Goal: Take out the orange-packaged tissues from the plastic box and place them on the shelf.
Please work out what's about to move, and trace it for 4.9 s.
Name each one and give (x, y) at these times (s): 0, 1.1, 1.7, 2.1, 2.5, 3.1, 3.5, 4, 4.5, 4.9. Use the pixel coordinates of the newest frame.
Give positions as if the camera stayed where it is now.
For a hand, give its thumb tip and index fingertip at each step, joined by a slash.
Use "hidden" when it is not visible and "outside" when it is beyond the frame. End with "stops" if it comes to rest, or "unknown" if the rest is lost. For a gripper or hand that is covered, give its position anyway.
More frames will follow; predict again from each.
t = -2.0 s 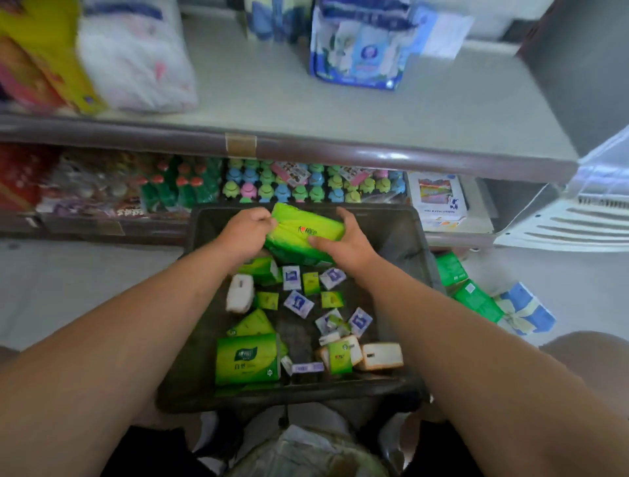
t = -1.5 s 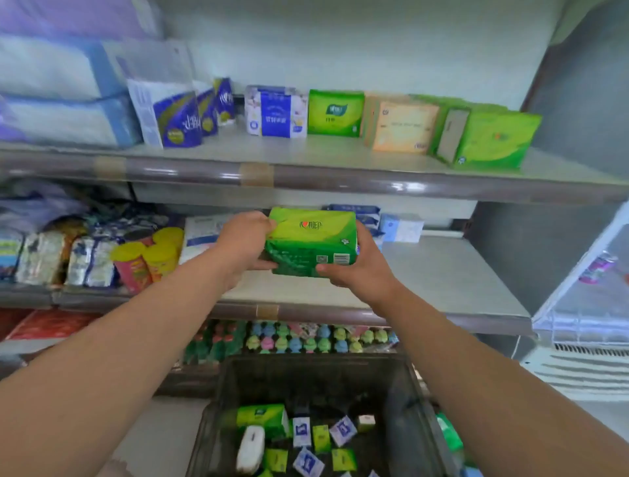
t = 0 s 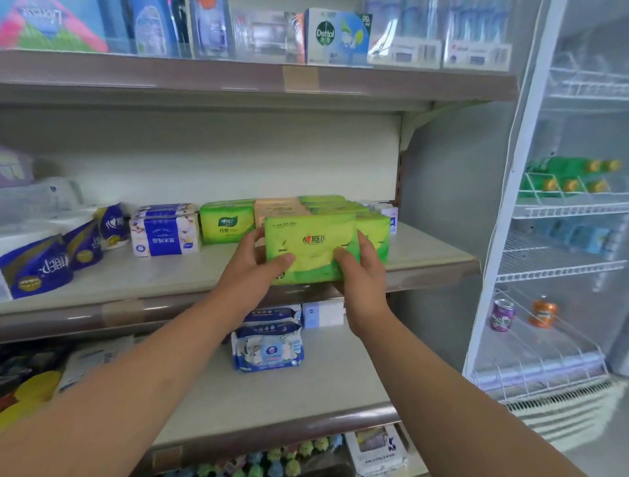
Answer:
green tissue pack with red logo: (312, 249) (324, 181) stops
left hand: (293, 254)/(276, 227) (313, 182)/(305, 164) (320, 181)/(300, 164) (304, 245)/(312, 235) outside outside outside outside outside outside
right hand: (331, 248)/(341, 226) (350, 209)/(351, 222) (350, 207)/(349, 222) (333, 245)/(334, 239) outside outside outside outside outside outside/(243, 467)

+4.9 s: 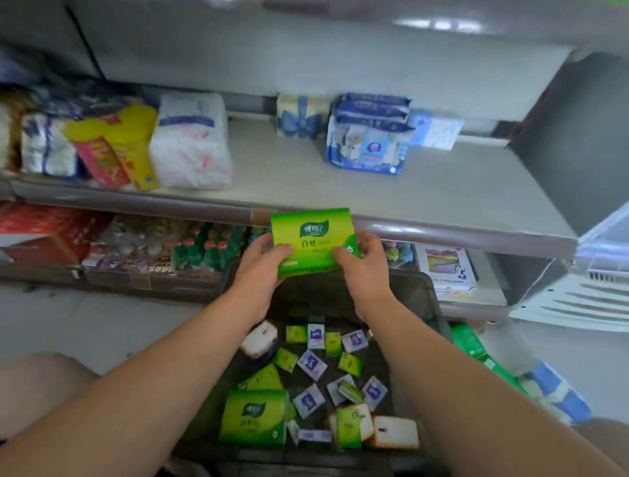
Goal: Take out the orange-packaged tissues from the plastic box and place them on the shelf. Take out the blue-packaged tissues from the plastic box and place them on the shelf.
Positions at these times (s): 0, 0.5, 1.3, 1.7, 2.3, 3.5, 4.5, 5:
green tissue pack with leaf logo: (313, 241) outside outside outside outside hidden hidden hidden
blue and white tissue pack: (259, 340) (259, 340) (259, 340) (259, 340) (259, 340) (259, 340) (274, 328) (282, 241)
left hand: (293, 249)/(291, 239) outside outside outside outside (298, 329)/(304, 324) (272, 334)/(263, 318) (272, 244)/(268, 230)
right hand: (330, 252)/(345, 234) outside outside outside outside (313, 300)/(310, 297) (288, 345)/(288, 341) (290, 251)/(315, 236)

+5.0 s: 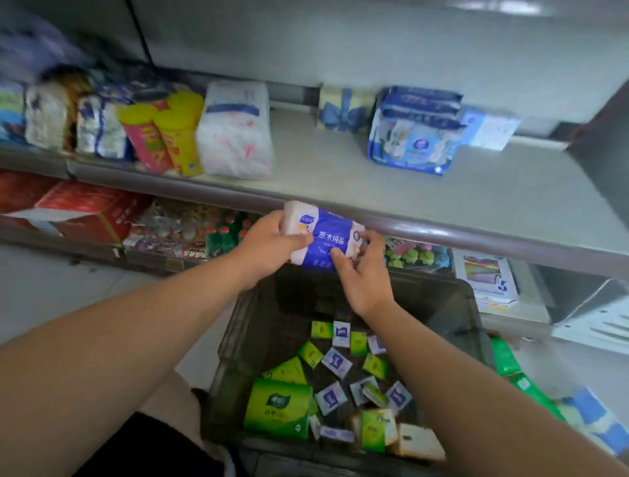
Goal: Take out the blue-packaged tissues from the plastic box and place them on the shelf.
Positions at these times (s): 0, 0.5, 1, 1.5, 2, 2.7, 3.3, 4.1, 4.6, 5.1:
blue and white tissue pack: (323, 237) outside outside outside outside outside outside outside outside outside
left hand: (313, 239)/(308, 224) outside outside outside outside outside outside outside outside outside
right hand: (330, 248)/(356, 234) outside outside outside outside outside outside outside outside outside

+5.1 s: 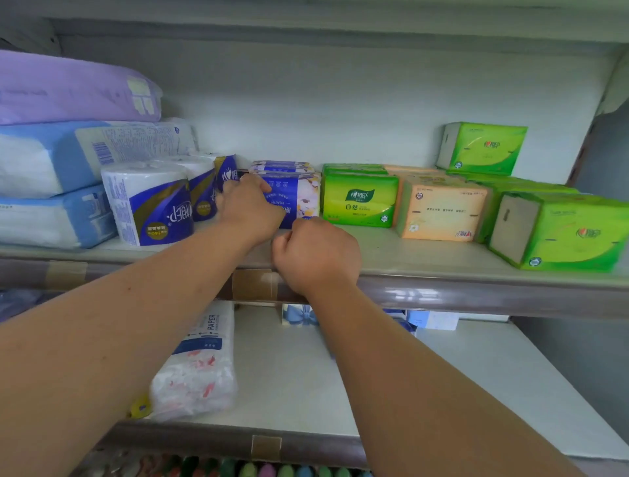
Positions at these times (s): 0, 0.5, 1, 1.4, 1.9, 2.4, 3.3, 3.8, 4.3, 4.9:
blue and white tissue pack: (287, 199) hidden hidden hidden (275, 201) stops
green tissue pack with leaf logo: hidden outside outside outside outside outside (382, 206) (385, 206) hidden hidden
left hand: (274, 211)/(265, 187) (300, 474)/(310, 476) outside outside outside/(291, 449) (417, 229)/(382, 201) (359, 215)/(343, 178) (363, 220)/(342, 178) outside outside
right hand: (289, 226)/(295, 237) (314, 464)/(312, 440) outside outside (350, 460)/(360, 464) (505, 217)/(495, 196) (395, 232)/(392, 234) (380, 221)/(387, 234) outside outside

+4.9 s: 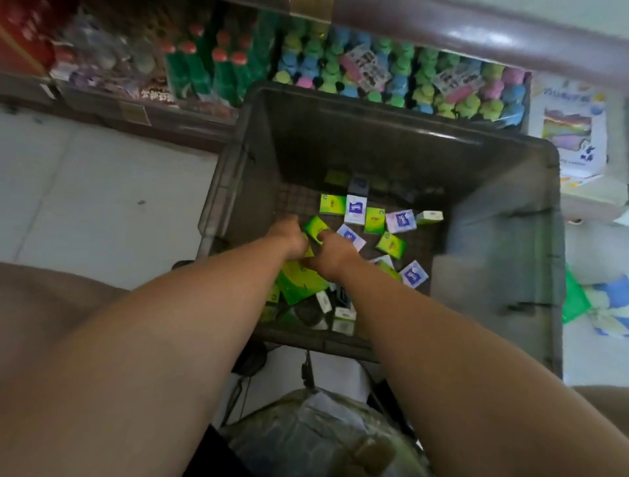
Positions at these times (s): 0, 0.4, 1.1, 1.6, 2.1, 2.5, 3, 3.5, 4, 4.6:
green tissue pack with red logo: (300, 275) (300, 272) (405, 62) hidden hidden hidden hidden hidden hidden hidden
left hand: (307, 239)/(297, 224) (315, 259)/(305, 250) (430, 15)/(373, 69) unknown
right hand: (300, 262)/(318, 247) (307, 284)/(317, 268) (474, 2)/outside unknown

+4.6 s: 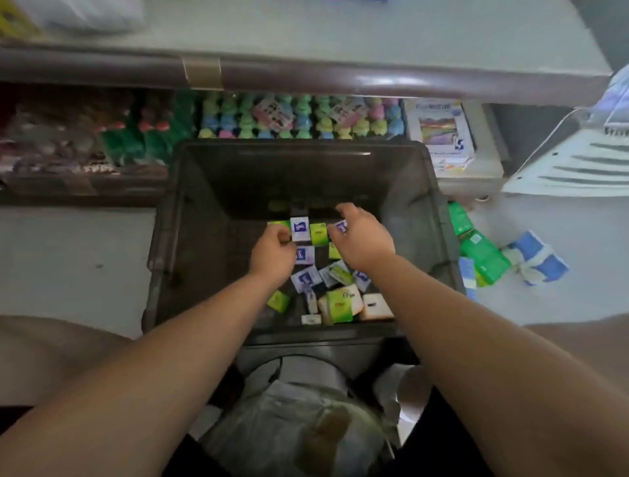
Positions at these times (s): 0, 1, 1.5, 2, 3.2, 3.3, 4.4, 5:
orange tissue pack: (340, 304) (325, 252) (293, 42) outside hidden hidden hidden hidden
small green pocket tissue packet: (339, 306) (319, 229) outside hidden hidden hidden hidden hidden
left hand: (292, 241)/(294, 232) (331, 221)/(317, 228) (252, 8)/outside outside unknown
right hand: (331, 222)/(339, 207) (325, 217)/(321, 238) (308, 29)/(308, 47) outside unknown

